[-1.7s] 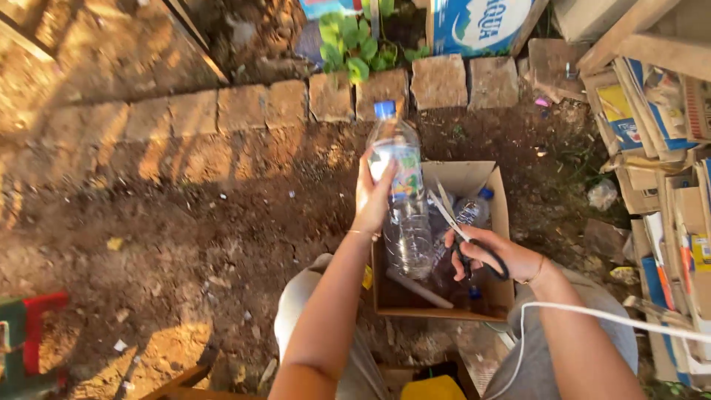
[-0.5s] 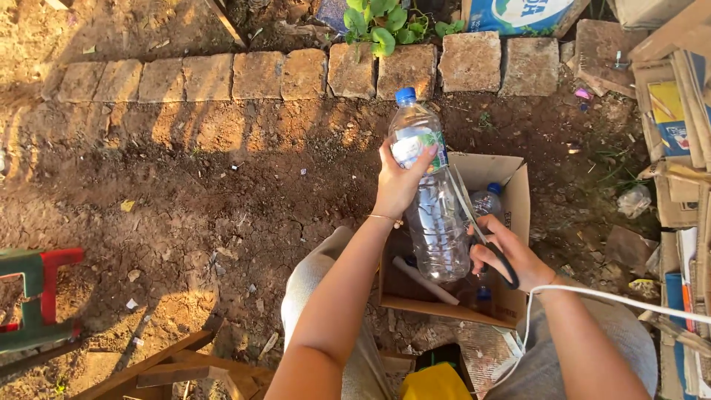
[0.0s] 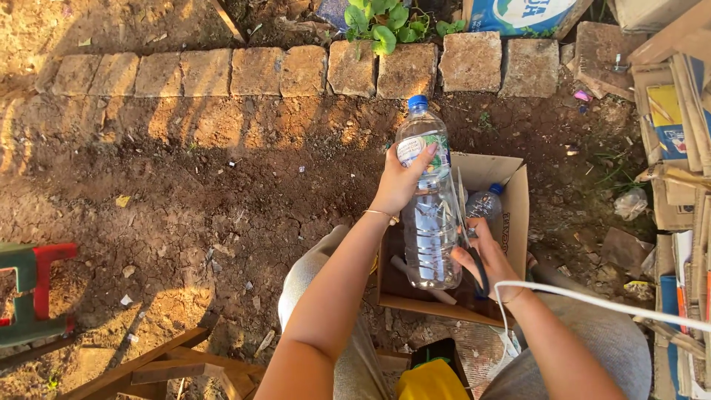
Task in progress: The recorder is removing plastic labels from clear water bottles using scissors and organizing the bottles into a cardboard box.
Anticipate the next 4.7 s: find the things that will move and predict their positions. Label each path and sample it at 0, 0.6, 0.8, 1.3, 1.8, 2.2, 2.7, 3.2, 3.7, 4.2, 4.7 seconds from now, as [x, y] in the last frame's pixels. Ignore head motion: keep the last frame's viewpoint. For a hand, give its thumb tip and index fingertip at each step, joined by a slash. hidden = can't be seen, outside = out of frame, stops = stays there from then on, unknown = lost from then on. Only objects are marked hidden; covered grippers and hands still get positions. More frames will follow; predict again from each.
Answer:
black-handled scissors: [468, 239] [516, 218] [509, 224] [500, 236] [491, 234] [485, 242] [544, 253] [500, 246] [505, 236] [479, 239] [489, 232]
large clear bottle with blue cap: [427, 197] [447, 205] [440, 186] [436, 177] [436, 185] [437, 177] [417, 171] [432, 177] [435, 170] [439, 189] [439, 189]
blue-green plastic label: [424, 156] [445, 164] [439, 153] [435, 146] [434, 155] [436, 151] [411, 141] [431, 152] [432, 151] [439, 161] [442, 162]
left hand: [430, 150]/[410, 142] [461, 174]/[445, 153] [439, 151]/[430, 135] [429, 146]/[428, 135] [437, 154]/[428, 142] [443, 156]/[424, 128] [399, 149]/[422, 142] [420, 156]/[420, 135] [439, 163]/[418, 126] [446, 167]/[422, 142] [446, 167]/[427, 141]
right hand: [452, 249]/[456, 232] [516, 213]/[515, 208] [520, 231]/[497, 229] [529, 250]/[483, 260] [512, 248]/[473, 254] [488, 250]/[472, 257] [558, 284]/[523, 286] [543, 262]/[486, 275] [541, 237]/[495, 263] [463, 247]/[464, 246] [480, 244]/[479, 251]

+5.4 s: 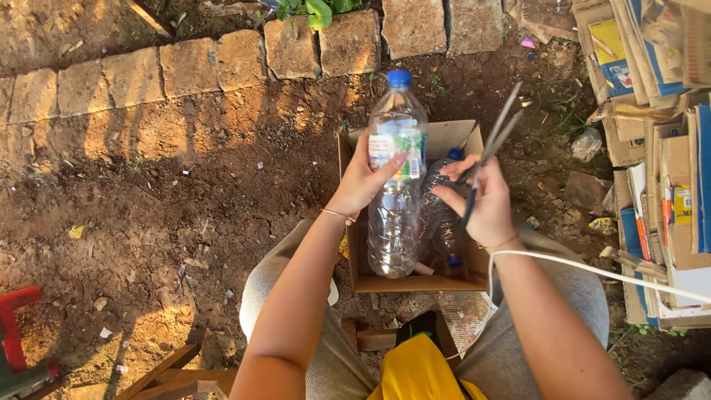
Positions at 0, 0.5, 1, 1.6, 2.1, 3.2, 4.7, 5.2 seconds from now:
black-handled scissors: [483, 161] [495, 156] [523, 159] [474, 192] [574, 163] [601, 176] hidden hidden
large clear bottle with blue cap: [396, 178] [410, 198] [416, 193] [407, 222] [394, 215] [377, 224] hidden hidden
blue-green plastic label: [397, 153] [417, 173] [455, 159] [433, 222] [484, 186] [546, 174] hidden hidden
left hand: [399, 158]/[384, 127] [419, 175]/[402, 144] [383, 144]/[393, 129] [429, 192]/[414, 143] [383, 157]/[397, 144] [391, 186]/[381, 163] [379, 195]/[370, 162] [379, 196]/[368, 165]
right hand: [440, 189]/[462, 168] [456, 173]/[475, 163] [494, 173]/[502, 157] [465, 232]/[456, 206] [541, 194]/[544, 173] [575, 174]/[591, 169] unknown

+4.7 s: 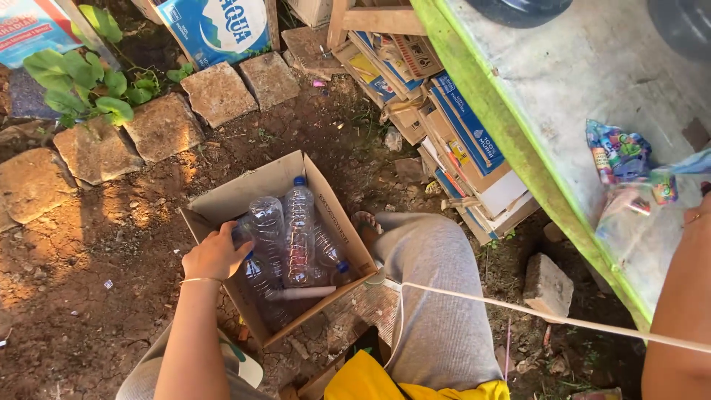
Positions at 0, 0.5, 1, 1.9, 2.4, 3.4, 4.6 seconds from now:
black-handled scissors: hidden hidden hidden [341, 206] [301, 219] [350, 200] [345, 159]
slim ribbed bottle with blue cap: [299, 231] [299, 231] [299, 231] [299, 231] [260, 224] [251, 215] [251, 215]
left hand: [252, 245]/[230, 222] [251, 245]/[230, 225] [259, 240]/[237, 219] [243, 238]/[223, 221] [248, 238]/[227, 222] [245, 243]/[229, 223] [340, 288]/[332, 283]

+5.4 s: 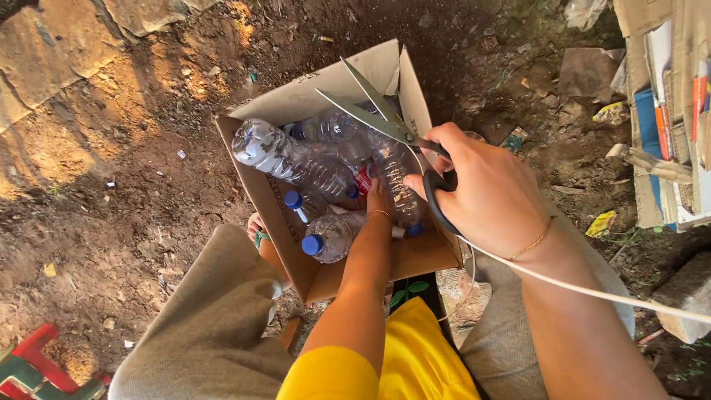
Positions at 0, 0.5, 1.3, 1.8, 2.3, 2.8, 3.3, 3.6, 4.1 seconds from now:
black-handled scissors: [413, 141] [413, 139] [418, 159] [413, 164] [389, 175] [366, 178] [349, 171] [348, 176] [347, 191]
large clear bottle with red cap: [364, 178] [341, 185] [358, 218] [267, 211] [279, 157] [297, 157] [274, 130] [235, 123] [214, 134]
red Vit plastic label: [364, 180] [341, 188] [345, 215] [276, 237] [270, 179] [287, 191] [249, 148] [208, 136] [192, 152]
left hand: [398, 211]/[395, 185] [376, 214]/[384, 189] [369, 255]/[372, 218] [207, 239]/[212, 187] [149, 171]/[214, 109] [245, 174]/[252, 118] [267, 169]/[264, 127] [202, 169]/[223, 127] [235, 177]/[194, 139]
right hand: [406, 180]/[428, 138] [405, 178]/[429, 146] [423, 188]/[439, 169] [404, 209]/[429, 164] [365, 224]/[371, 171] [342, 219]/[355, 170] [324, 206]/[344, 168] [347, 216]/[357, 173] [347, 223]/[352, 182]

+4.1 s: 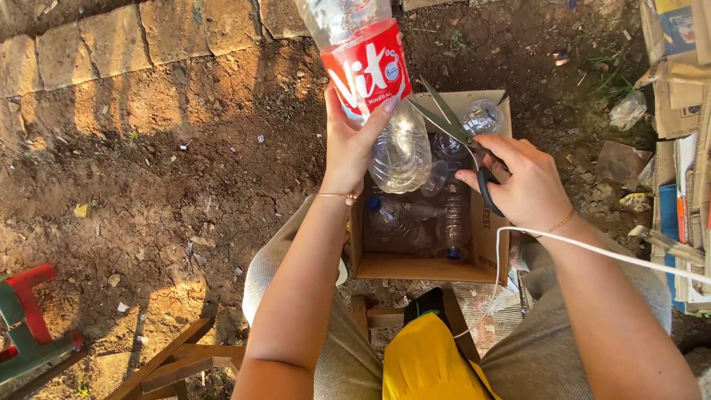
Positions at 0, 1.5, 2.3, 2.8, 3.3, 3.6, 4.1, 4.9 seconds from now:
black-handled scissors: [470, 147] [473, 176] [457, 169] [458, 168] [452, 169] [451, 163] [440, 159] [474, 149]
large clear bottle with red cap: [368, 72] [375, 78] [365, 76] [360, 71] [358, 70] [376, 75] [380, 78] [397, 88]
red Vit plastic label: [368, 72] [373, 76] [364, 72] [357, 69] [357, 71] [375, 74] [380, 77] [396, 87]
left hand: [391, 105]/[353, 71] [369, 102]/[363, 79] [367, 102]/[352, 76] [369, 104]/[348, 73] [374, 99]/[334, 70] [396, 110]/[365, 79] [403, 115]/[360, 73] [407, 122]/[378, 82]
right hand: [458, 177]/[477, 139] [502, 192]/[465, 207] [494, 175]/[445, 195] [502, 169]/[444, 193] [490, 163]/[437, 191] [480, 173]/[434, 184] [441, 180]/[432, 171] [452, 164]/[453, 160]

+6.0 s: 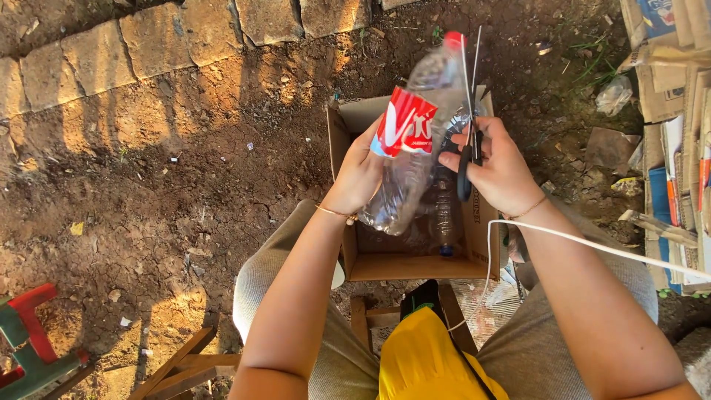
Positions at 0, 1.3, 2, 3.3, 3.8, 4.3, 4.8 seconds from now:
black-handled scissors: [472, 128] [535, 116] outside [526, 198] [478, 173] [470, 185] [479, 201]
large clear bottle with red cap: [416, 139] [386, 208] stops
red Vit plastic label: [405, 124] [376, 114] outside outside outside hidden hidden
left hand: [395, 139]/[399, 109] [370, 118]/[382, 109] [388, 134]/[382, 112] unknown
right hand: [447, 158]/[467, 128] [487, 130]/[515, 115] outside [526, 179]/[517, 179] [466, 167]/[467, 169] [453, 183]/[454, 182] [464, 200]/[465, 201]

